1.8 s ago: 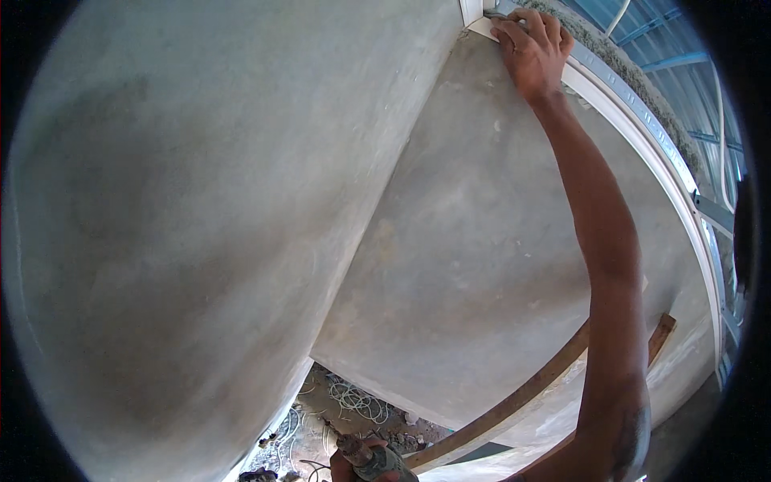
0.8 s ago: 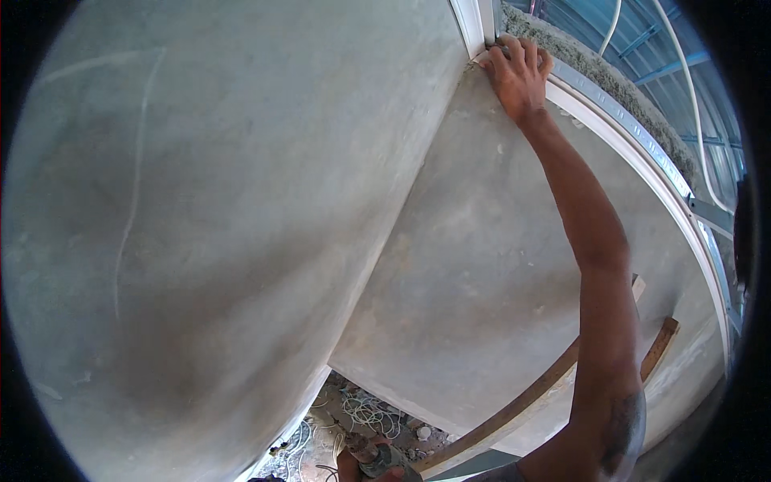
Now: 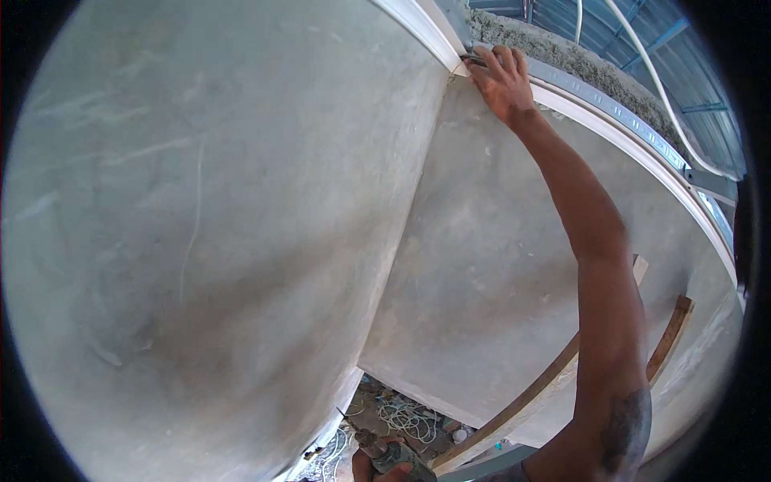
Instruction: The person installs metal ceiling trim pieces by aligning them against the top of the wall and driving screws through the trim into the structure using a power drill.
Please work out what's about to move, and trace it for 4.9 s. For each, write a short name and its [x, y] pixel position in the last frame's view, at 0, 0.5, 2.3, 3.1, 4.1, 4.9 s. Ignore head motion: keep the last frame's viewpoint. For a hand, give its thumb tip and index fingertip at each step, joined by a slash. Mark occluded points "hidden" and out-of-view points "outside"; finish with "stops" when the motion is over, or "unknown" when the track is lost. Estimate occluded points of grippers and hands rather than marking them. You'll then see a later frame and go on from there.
teal corded power drill: [399, 459] [398, 476] [523, 405] [519, 405] [589, 137] [566, 103]
black power cord with beige socket: hidden hidden [503, 481] [495, 477] [351, 341] [346, 312]
left hand: [404, 459]/[390, 436] [395, 472]/[384, 445] [457, 327]/[451, 310] [431, 299]/[425, 279] [410, 50]/[416, 25] [396, 40]/[399, 25]
right hand: [483, 76]/[469, 60] [464, 258]/[459, 228] [536, 449]/[515, 411] [533, 443]/[511, 407] [595, 156]/[580, 151] [572, 117]/[563, 115]

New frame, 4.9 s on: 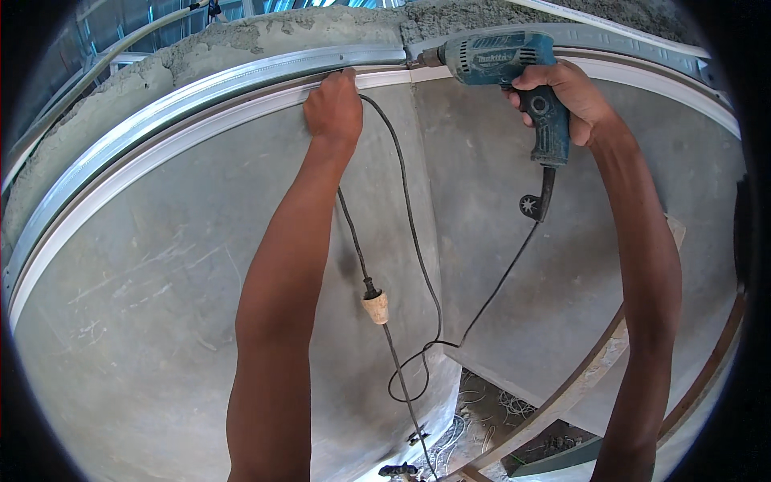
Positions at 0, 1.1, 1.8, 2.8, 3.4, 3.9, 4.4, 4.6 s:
teal corded power drill: [506, 64] [504, 66] [500, 66] [494, 64] [490, 62] [489, 63] [453, 55] [455, 55]
left hand: [350, 84]/[347, 69] [363, 85]/[365, 70] [365, 84]/[366, 69] [359, 77]/[364, 62] [360, 79]/[365, 64] [372, 76]/[365, 72] [354, 65]/[343, 66] [353, 67]/[343, 68]
right hand: [517, 77]/[512, 78] [508, 78]/[503, 78] [495, 73]/[497, 75] [494, 80]/[501, 85] [498, 80]/[501, 82] [499, 85]/[502, 87] [465, 76]/[471, 78] [471, 77]/[475, 77]

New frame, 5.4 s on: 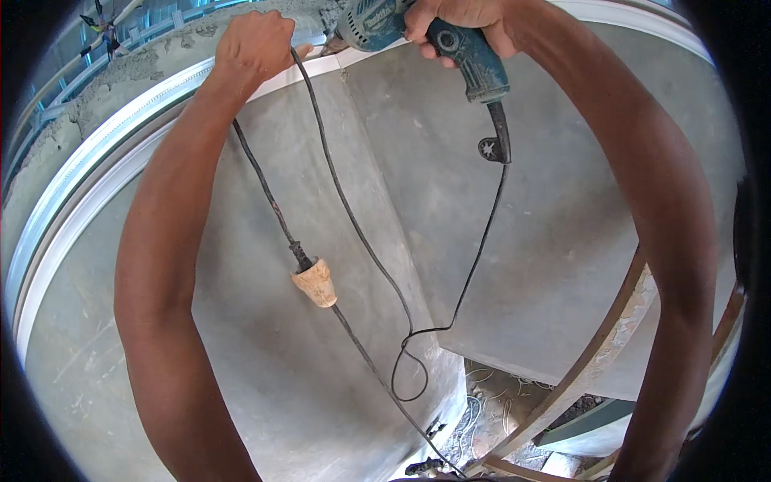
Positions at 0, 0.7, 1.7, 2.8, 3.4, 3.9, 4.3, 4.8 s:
teal corded power drill: [392, 20] [458, 36] [478, 49] [481, 60] [482, 61] [478, 61] stops
black power cord with beige socket: [316, 283] [326, 292] [332, 294] [327, 302] [328, 303] [327, 307] [334, 305] [328, 312]
left hand: [312, 42]/[273, 32] [312, 48]/[283, 42] [298, 45]/[276, 39] [295, 50]/[269, 45] [296, 51]/[267, 45] [292, 56]/[261, 49] [307, 55]/[280, 49] [310, 60]/[270, 49]
right hand: [410, 35]/[413, 34] [420, 32]/[428, 31] [416, 35]/[425, 36] [419, 41]/[425, 39] [418, 42]/[423, 43] [414, 45]/[419, 45] [427, 53]/[428, 50] [421, 56]/[425, 52]

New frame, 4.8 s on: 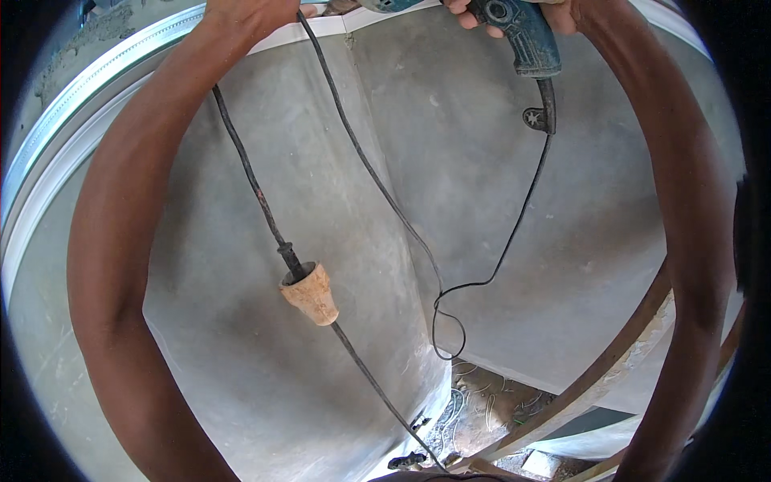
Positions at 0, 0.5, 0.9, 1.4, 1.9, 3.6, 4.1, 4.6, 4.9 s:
teal corded power drill: [508, 19] [478, 11] outside outside outside hidden hidden [574, 96] outside
black power cord with beige socket: [311, 294] [315, 300] [306, 304] [307, 301] [313, 295] hidden hidden hidden [352, 320]
left hand: [314, 9]/outside [297, 18]/[257, 9] [299, 20]/[254, 12] [295, 17]/[255, 11] [294, 14]/[258, 9] unknown

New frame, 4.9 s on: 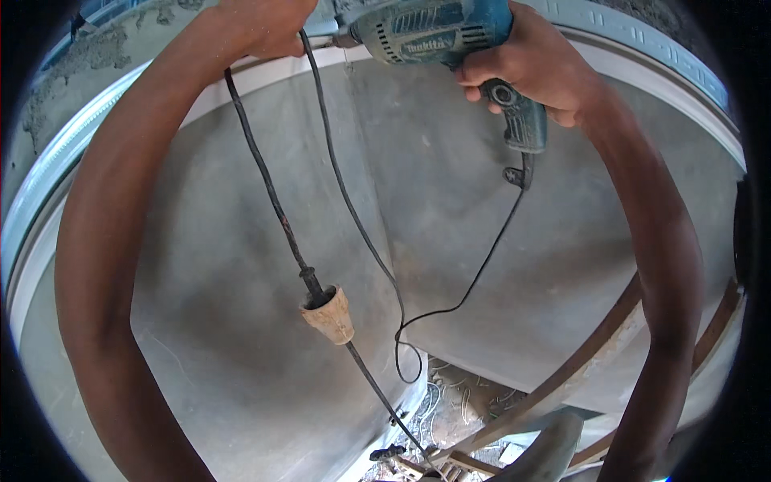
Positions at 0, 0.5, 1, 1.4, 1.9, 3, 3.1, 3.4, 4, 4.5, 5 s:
teal corded power drill: [446, 33] [427, 46] [412, 67] [415, 47] [420, 54] [415, 43] [416, 43] [421, 42] [418, 42] [421, 36] [417, 34]
left hand: [288, 43]/[271, 24] [283, 64]/[269, 40] [287, 74]/[280, 53] [286, 60]/[280, 39] [286, 70]/[274, 45] [286, 56]/[275, 37] [286, 57]/[275, 38] [288, 56]/[276, 36] [287, 57]/[277, 33] [285, 59]/[275, 32] [281, 60]/[275, 33]
right hand: [453, 80]/[448, 62] [456, 90]/[448, 74] [441, 109]/[442, 104] [448, 81]/[448, 76] [458, 97]/[439, 65] [459, 82]/[456, 79] [459, 82]/[456, 79] [459, 86]/[441, 64] [457, 84]/[438, 54] [453, 82]/[432, 51] [437, 67]/[421, 52]

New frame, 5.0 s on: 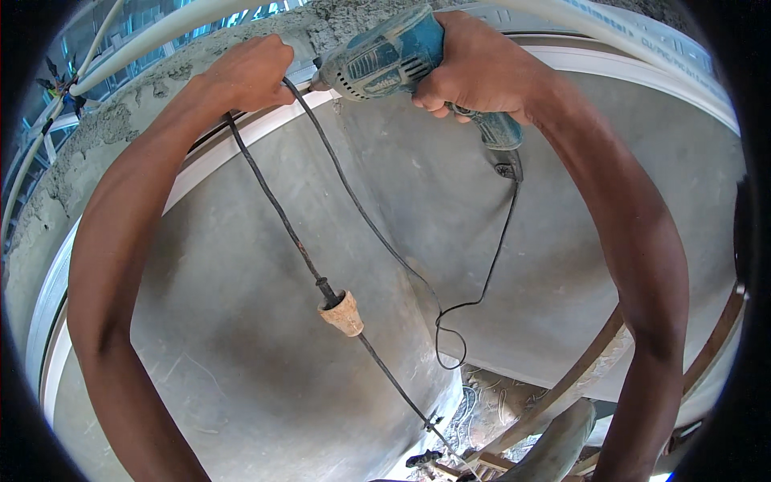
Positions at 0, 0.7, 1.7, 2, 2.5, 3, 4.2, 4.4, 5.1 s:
teal corded power drill: [390, 58] [389, 59] [384, 62] [385, 62] [390, 62] [386, 64] [616, 284] [621, 302] [648, 339]
black power cord with beige socket: [342, 313] [342, 312] [342, 312] [341, 311] [340, 306] [342, 305] [400, 335] [390, 334] [401, 308]
left hand: [280, 91]/[270, 66] [286, 86]/[274, 60] [275, 83]/[270, 54] [280, 84]/[275, 54] [283, 93]/[277, 58] [284, 94]/[273, 65] [312, 111]/[299, 89] [310, 108]/[300, 85] [337, 87]/[324, 76]
right hand: [411, 89]/[400, 72] [434, 94]/[438, 100] [435, 91]/[420, 83] [436, 84]/[427, 80] [433, 98]/[416, 75] [436, 93]/[409, 48] [611, 357]/[644, 268] [618, 364]/[648, 289] [632, 402]/[668, 330]

